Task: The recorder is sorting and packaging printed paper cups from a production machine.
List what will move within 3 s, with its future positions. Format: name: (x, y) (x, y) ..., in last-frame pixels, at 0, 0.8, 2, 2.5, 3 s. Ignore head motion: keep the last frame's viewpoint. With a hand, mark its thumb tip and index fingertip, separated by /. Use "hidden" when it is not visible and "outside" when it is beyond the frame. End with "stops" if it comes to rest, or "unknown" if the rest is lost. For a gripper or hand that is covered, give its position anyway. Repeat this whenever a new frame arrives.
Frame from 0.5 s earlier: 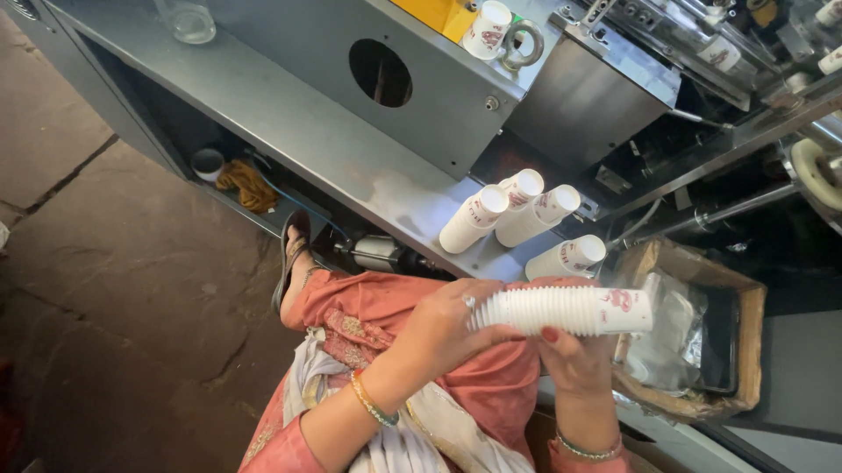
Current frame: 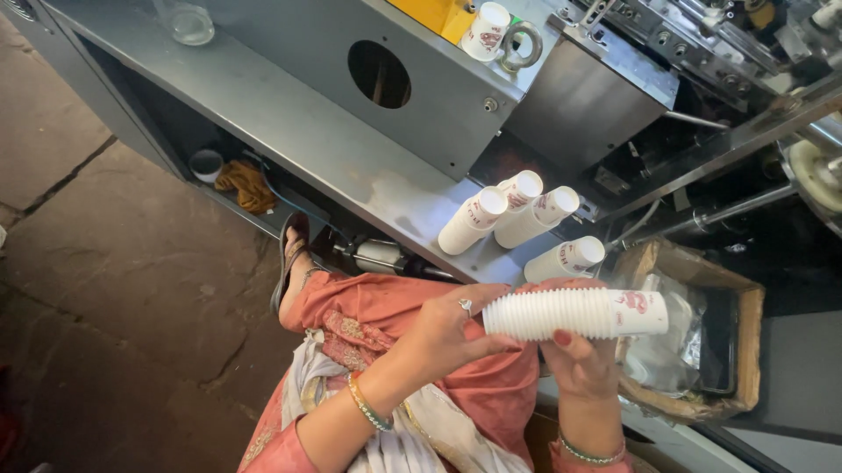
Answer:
stack of white printed paper cups: (575, 314) (524, 290) (501, 237) stops
left hand: (513, 347)/(503, 292) (482, 253)/(479, 246) (483, 328)/(477, 326) (412, 364)/(404, 363) (408, 362)/(404, 359)
right hand: (562, 337)/(570, 291) (490, 301)/(504, 270) (493, 278)/(496, 265) (496, 277)/(498, 269) (497, 292)/(498, 284)

